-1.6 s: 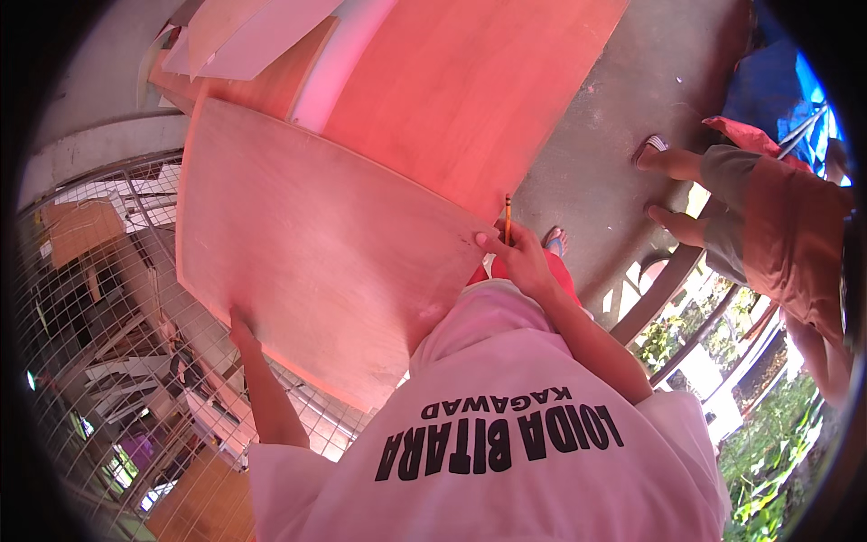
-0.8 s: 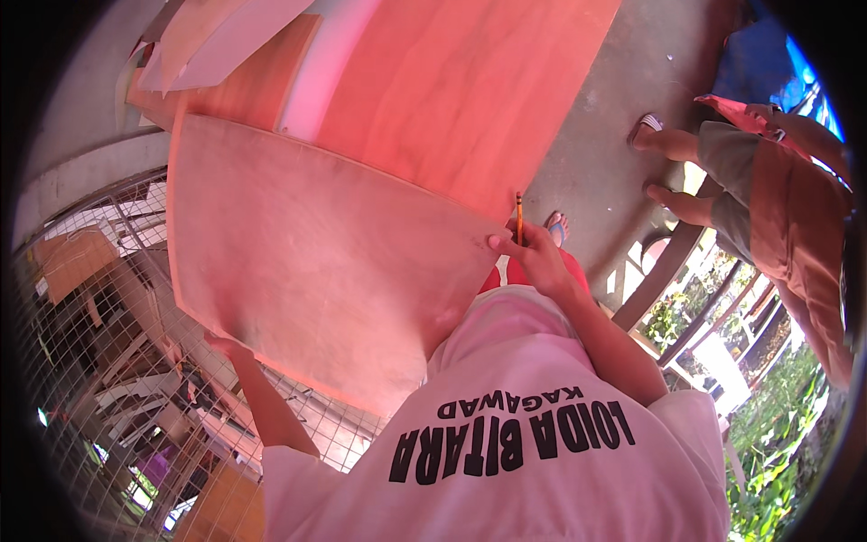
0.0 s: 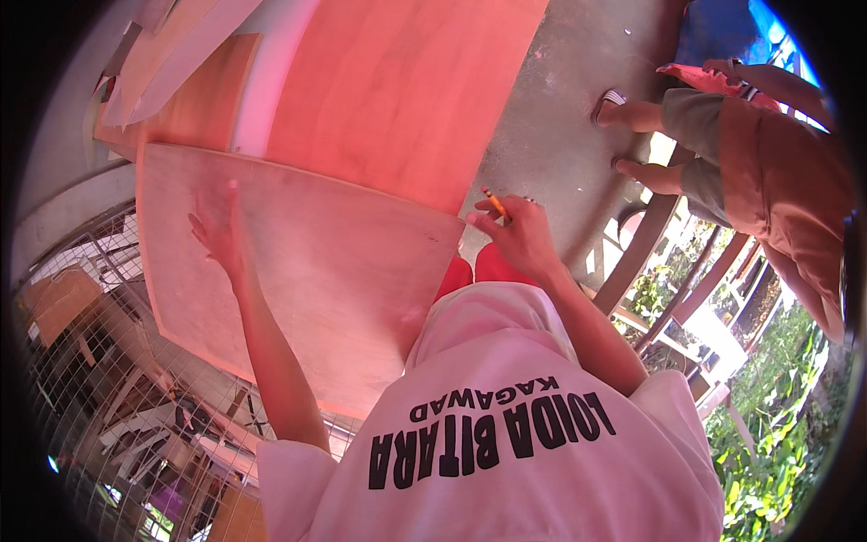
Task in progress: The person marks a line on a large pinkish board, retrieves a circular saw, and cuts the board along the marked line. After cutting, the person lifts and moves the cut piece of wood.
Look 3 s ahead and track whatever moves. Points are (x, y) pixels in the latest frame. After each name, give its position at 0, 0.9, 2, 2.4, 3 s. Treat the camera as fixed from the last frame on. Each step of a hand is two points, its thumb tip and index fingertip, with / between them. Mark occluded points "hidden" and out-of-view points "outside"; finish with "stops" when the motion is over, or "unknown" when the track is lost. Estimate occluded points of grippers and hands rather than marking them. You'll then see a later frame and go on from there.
large pinkish plywood board: (295, 271) (294, 275) (264, 265) (258, 273) (215, 145)
orange pencil: (496, 205) (500, 204) (440, 285) (398, 297) hidden
left hand: (234, 190)/(195, 197) (260, 154)/(206, 166) (294, 372)/(305, 396) (268, 395)/(281, 375) (201, 416)/(214, 394)
right hand: (471, 209)/(480, 216) (486, 205)/(488, 216) (414, 303)/(444, 291) (361, 334)/(375, 310) (511, 127)/(507, 112)

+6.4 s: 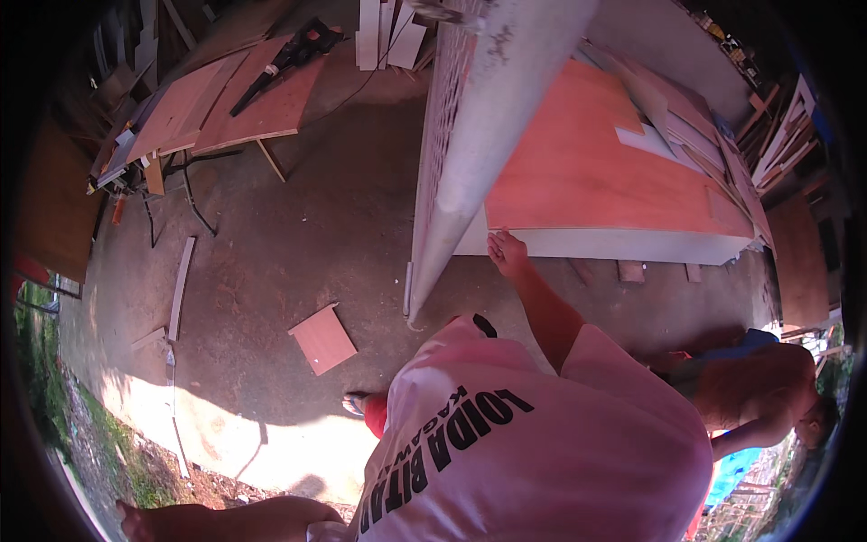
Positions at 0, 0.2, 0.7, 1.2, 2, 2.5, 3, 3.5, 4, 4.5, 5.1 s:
orange pencil: (494, 232) (491, 294) hidden hidden hidden hidden hidden hidden hidden hidden hidden
left hand: (143, 527)/(119, 481) (199, 428)/(197, 423) (262, 452)/(277, 453) (182, 400)/(192, 401) (76, 295)/(77, 296) (63, 205)/(63, 203) (88, 138)/(89, 141) (135, 78)/(136, 78) (181, 65)/(181, 68) (236, 21)/(237, 21) outside
right hand: (505, 229)/(495, 231) (481, 299)/(481, 306) (387, 352)/(392, 355) (187, 220)/(192, 222) (80, 244)/(82, 243) (62, 201)/(61, 203) (83, 153)/(89, 138) (127, 94)/(137, 81) (190, 37)/(191, 37) (249, 9)/(251, 12) outside/(326, 2)

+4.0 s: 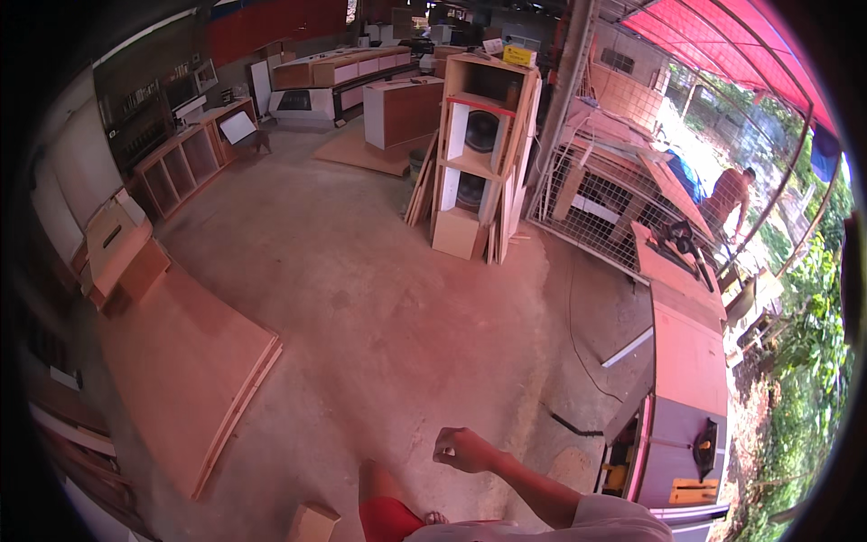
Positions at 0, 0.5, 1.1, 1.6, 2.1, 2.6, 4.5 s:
yellow and grey corded circular saw: hidden hidden hidden hidden (407, 53) (407, 53) (505, 80)
left hand: (317, 535)/(316, 535) (264, 374)/(264, 373) (282, 252)/(283, 253) (269, 176)/(269, 177) (288, 140)/(286, 141) (335, 128)/(334, 131) (508, 84)/(509, 85)
right hand: (436, 460)/(437, 458) (390, 310)/(395, 313) (369, 232)/(371, 237) (340, 179)/(342, 185) (337, 142)/(337, 148) (377, 48)/(379, 47) (478, 80)/(479, 82)

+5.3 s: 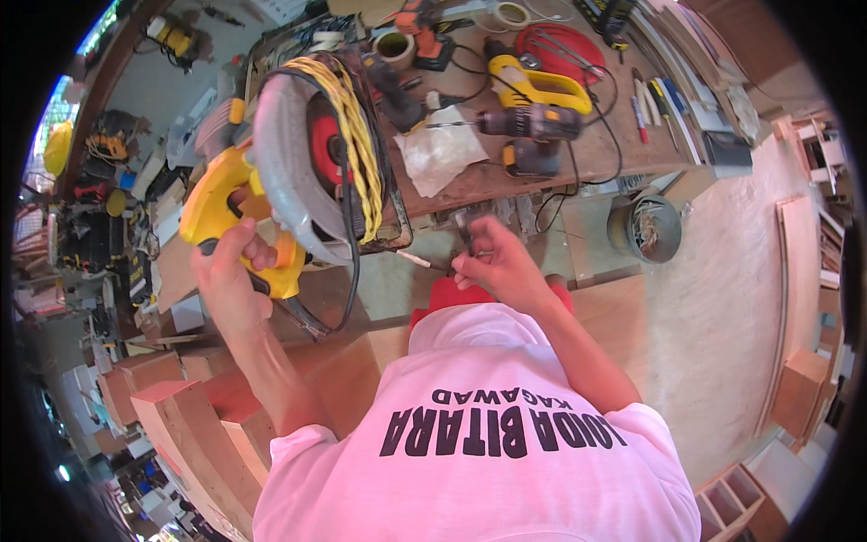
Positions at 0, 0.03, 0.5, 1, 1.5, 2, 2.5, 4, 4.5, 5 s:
yellow and grey corded circular saw: (291, 169) (293, 165) (502, 155) (818, 401) hidden hidden hidden hidden hidden hidden
left hand: (244, 220)/(241, 194) (244, 225)/(239, 196) (513, 534)/(515, 496) (826, 377)/(833, 342) unknown
right hand: (457, 258)/(462, 252) (462, 268)/(466, 262) (579, 260)/(577, 250) (796, 454)/(797, 453) (765, 345)/(763, 337) (767, 525)/(770, 522) (778, 414)/(779, 415) (805, 142)/(802, 144) unknown

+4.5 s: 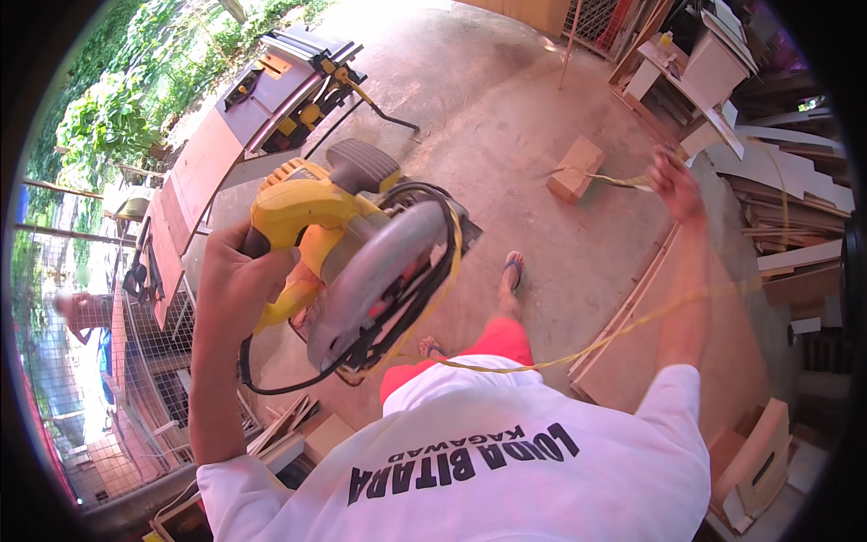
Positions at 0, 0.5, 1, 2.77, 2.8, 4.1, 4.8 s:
yellow and grey corded circular saw: (352, 251) outside outside outside outside outside (189, 24)
left hand: (290, 262)/(294, 247) outside outside outside outside outside (189, 22)/(185, 27)
right hand: (657, 171)/(650, 160) (588, 146)/(568, 128) outside/(450, 2) outside outside outside/(248, 4) (198, 70)/(197, 73)

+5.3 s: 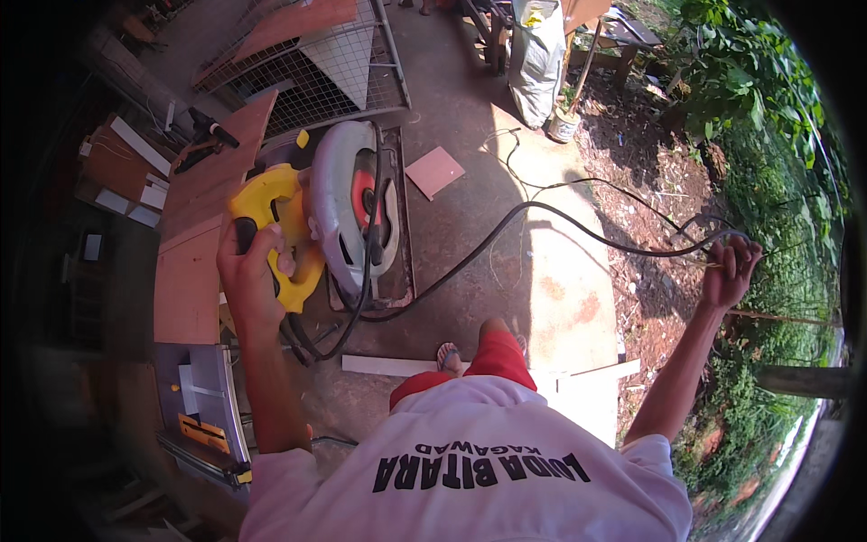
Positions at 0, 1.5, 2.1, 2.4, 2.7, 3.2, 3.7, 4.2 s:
yellow and grey corded circular saw: (325, 217) (275, 113) (305, 152) (325, 146) (297, 124) (201, 183) (189, 232) (188, 199)
left hand: (283, 219)/(280, 207) (239, 113)/(233, 116) (277, 156)/(278, 160) (300, 148)/(302, 150) (271, 130)/(272, 134) (178, 190)/(180, 193) (171, 249)/(175, 250) (178, 210)/(170, 220)
right hand: (761, 258)/(759, 254) outside (674, 38)/(672, 38) unknown

